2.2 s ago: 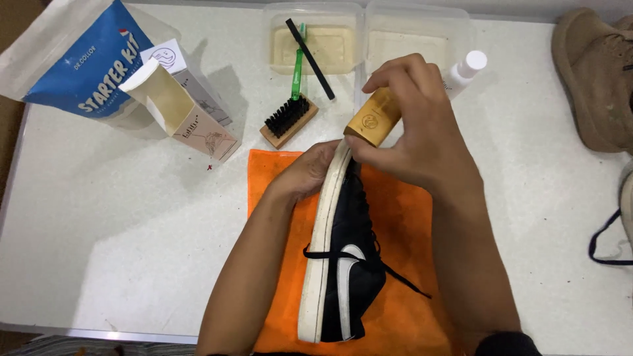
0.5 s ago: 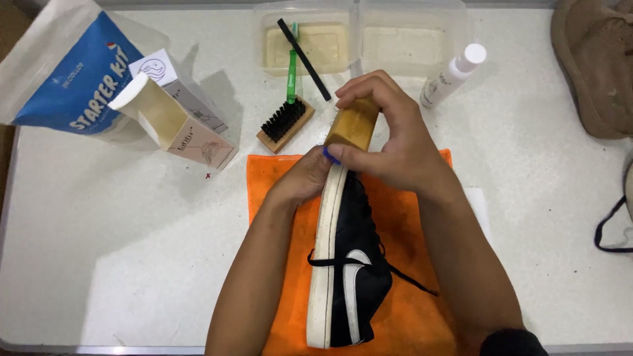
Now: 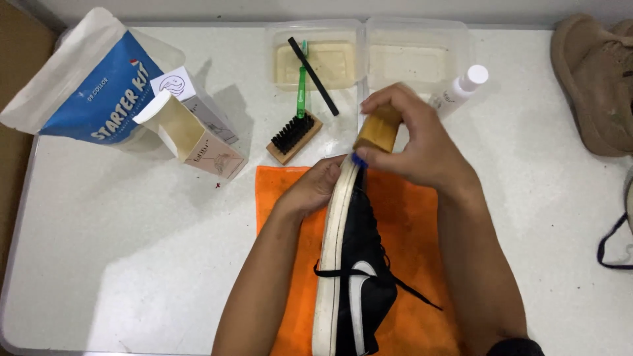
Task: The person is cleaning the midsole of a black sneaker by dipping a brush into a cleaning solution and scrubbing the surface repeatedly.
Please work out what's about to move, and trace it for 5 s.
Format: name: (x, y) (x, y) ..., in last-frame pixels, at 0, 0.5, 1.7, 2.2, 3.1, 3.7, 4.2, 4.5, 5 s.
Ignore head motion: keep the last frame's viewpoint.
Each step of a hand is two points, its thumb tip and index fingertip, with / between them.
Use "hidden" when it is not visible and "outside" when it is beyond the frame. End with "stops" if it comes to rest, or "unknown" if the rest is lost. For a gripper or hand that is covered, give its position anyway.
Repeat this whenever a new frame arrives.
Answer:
black sneaker with white swoosh: (352, 265) (351, 264) (351, 260) (352, 262) (349, 286) (352, 271) (354, 270) (352, 282) (352, 273)
wooden brush with blue bristles: (378, 131) (380, 132) (372, 138) (370, 131) (355, 228) (365, 192) (374, 160) (359, 223) (361, 194)
left hand: (336, 165)/(371, 171) (333, 166)/(374, 167) (337, 164)/(366, 165) (342, 166)/(368, 167) (339, 148)/(363, 178) (340, 149)/(360, 180) (346, 151)/(366, 175) (345, 149)/(375, 170) (345, 150)/(349, 178)
right hand: (361, 149)/(363, 113) (361, 154)/(363, 114) (354, 158)/(356, 116) (363, 143)/(363, 121) (346, 287)/(332, 237) (350, 227)/(342, 188) (357, 186)/(350, 153) (358, 287)/(327, 230) (350, 244)/(335, 189)

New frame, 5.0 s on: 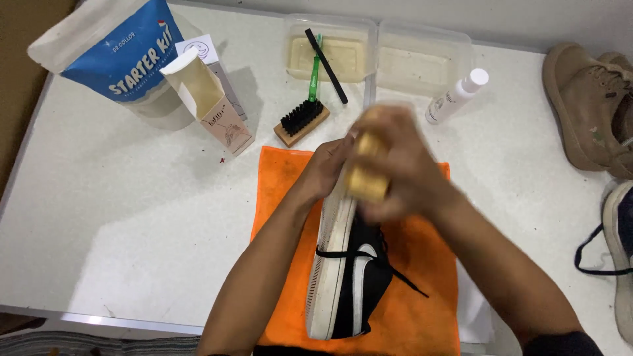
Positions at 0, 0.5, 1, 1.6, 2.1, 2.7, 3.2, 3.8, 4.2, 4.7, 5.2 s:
black sneaker with white swoosh: (348, 252) (350, 251) (349, 250) (348, 246) (342, 267) (350, 248) (351, 248) (344, 205) (346, 193) (358, 172) (364, 191)
wooden brush with blue bristles: (369, 166) (382, 147) (373, 150) (372, 154) (357, 212) (369, 137) (376, 119) (446, 223) (473, 216) (447, 156) (455, 167)
left hand: (352, 133)/(352, 162) (358, 132)/(346, 166) (353, 127)/(365, 151) (346, 124)/(357, 149) (346, 124)/(362, 151) (347, 122)/(353, 154) (346, 118)/(361, 144) (282, 88)/(309, 113) (258, 118)/(277, 130) (283, 169)/(285, 161) (402, 197)/(395, 156)
right hand: (355, 212)/(344, 161) (359, 170)/(363, 140) (352, 181)/(352, 139) (354, 184)/(348, 145) (351, 256)/(334, 214) (350, 169)/(345, 132) (356, 141)/(356, 107) (471, 233)/(416, 182) (505, 214)/(425, 170) (437, 144)/(427, 120) (450, 162)/(425, 138)

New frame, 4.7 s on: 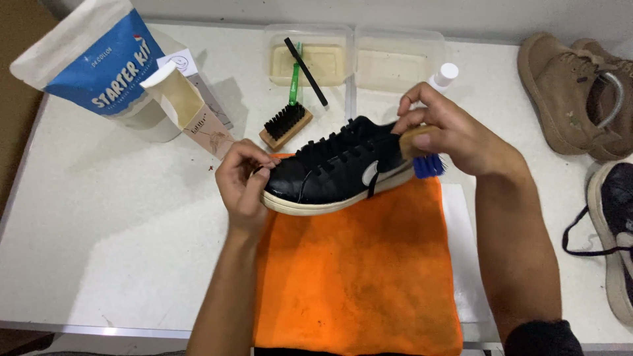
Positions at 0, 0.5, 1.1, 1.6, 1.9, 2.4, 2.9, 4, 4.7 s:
black sneaker with white swoosh: (338, 170) (345, 188) (344, 170) (340, 196) (338, 201) (333, 193) (336, 194) (336, 209) (342, 204)
wooden brush with blue bristles: (423, 149) (422, 157) (428, 115) (377, 135) (374, 138) (374, 135) (388, 131) (385, 149) (414, 144)
left hand: (267, 172)/(268, 164) (386, 192)/(377, 154) (338, 138)/(331, 147) (334, 164)/(327, 111) (334, 153)/(332, 161) (304, 145)/(291, 155) (340, 135)/(330, 135) (350, 146)/(338, 149) (361, 144)/(350, 145)
right hand: (412, 139)/(402, 117) (414, 152)/(395, 133) (445, 100)/(420, 76) (358, 119)/(353, 120) (354, 134)/(354, 133) (356, 132)/(355, 131) (377, 116)/(356, 114) (367, 141)/(372, 141) (397, 132)/(395, 129)

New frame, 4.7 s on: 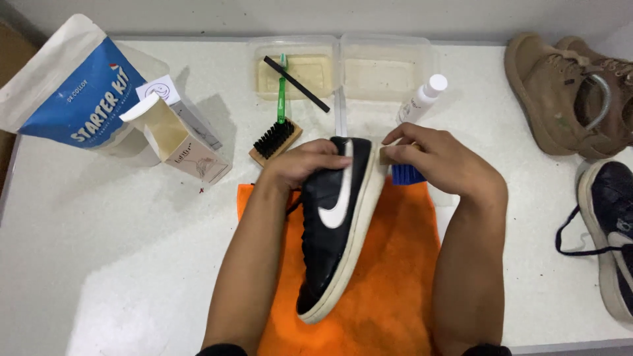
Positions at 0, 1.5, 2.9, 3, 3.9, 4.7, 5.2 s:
black sneaker with white swoosh: (334, 223) (320, 230) (313, 231) (314, 233) (321, 229) stops
wooden brush with blue bristles: (403, 163) (348, 259) (358, 255) (364, 224) (355, 292) (371, 208) (372, 209)
left hand: (350, 162)/(339, 163) (318, 181)/(302, 170) (319, 192)/(299, 180) (317, 188)/(299, 175) stops
right hand: (385, 154)/(382, 146) (352, 314)/(323, 263) (366, 316)/(337, 262) (356, 282)/(343, 232) (359, 339)/(335, 297) (351, 242)/(356, 208) (353, 256)/(372, 214)

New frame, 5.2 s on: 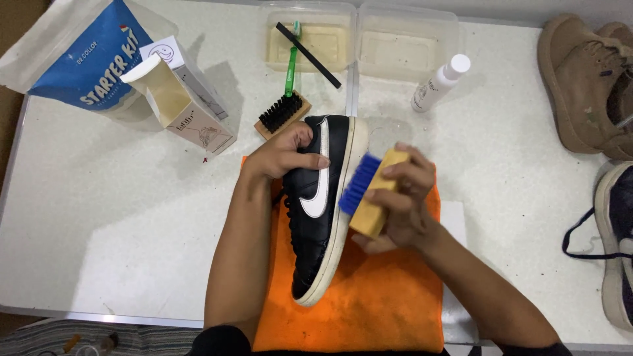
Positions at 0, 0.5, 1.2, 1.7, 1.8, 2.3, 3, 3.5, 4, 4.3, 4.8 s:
wooden brush with blue bristles: (374, 191) (366, 227) (368, 222) (359, 270) (375, 225) (359, 255) (364, 217) (355, 219) (351, 220) (377, 111) (387, 117)
left hand: (324, 161)/(309, 147) (323, 160)/(305, 151) (325, 160)/(309, 148) (324, 159)/(303, 151) (325, 159)/(303, 152) (323, 160)/(305, 150) (322, 162)/(303, 152) (318, 161)/(299, 153) (318, 163)/(305, 147) (325, 175)/(303, 151) (326, 178)/(306, 165)
right hand: (350, 235)/(373, 195) (351, 274)/(368, 232) (348, 296)/(351, 272) (362, 255)/(377, 219) (361, 264)/(371, 226) (352, 265)/(365, 249) (343, 229)/(353, 223) (340, 205)/(352, 186) (342, 255)/(323, 230) (368, 121)/(357, 86) (361, 156)/(364, 106)

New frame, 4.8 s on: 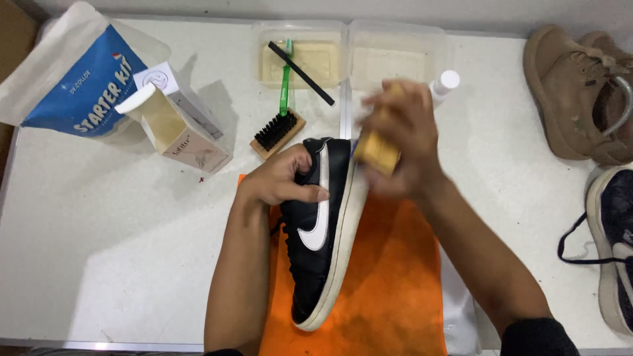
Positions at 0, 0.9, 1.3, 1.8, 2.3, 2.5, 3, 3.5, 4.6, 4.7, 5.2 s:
black sneaker with white swoosh: (322, 230) (311, 253) (314, 251) (307, 247) (312, 251) (311, 256) (317, 265) (315, 264) (313, 247) stops
wooden brush with blue bristles: (381, 136) (344, 232) (345, 206) (347, 216) (350, 229) (352, 221) (355, 206) (361, 209) (338, 201) (339, 191) (335, 152)
left hand: (322, 193)/(302, 181) (319, 192)/(300, 197) (311, 191)/(297, 197) (308, 201)/(301, 194) (301, 221)/(294, 189) (302, 231)/(294, 198) (319, 228)/(303, 210) (315, 224)/(299, 206) (328, 199)/(314, 185) (326, 196)/(313, 184) (317, 191)/(306, 181)
right hand: (357, 175)/(358, 125) (328, 281)/(318, 238) (332, 239)/(326, 192) (330, 258)/(329, 206) (349, 286)/(330, 235) (364, 287)/(338, 231) (328, 253)/(329, 185) (336, 265)/(344, 186) (321, 235)/(317, 185) (323, 223)/(321, 174) (322, 196)/(323, 142)

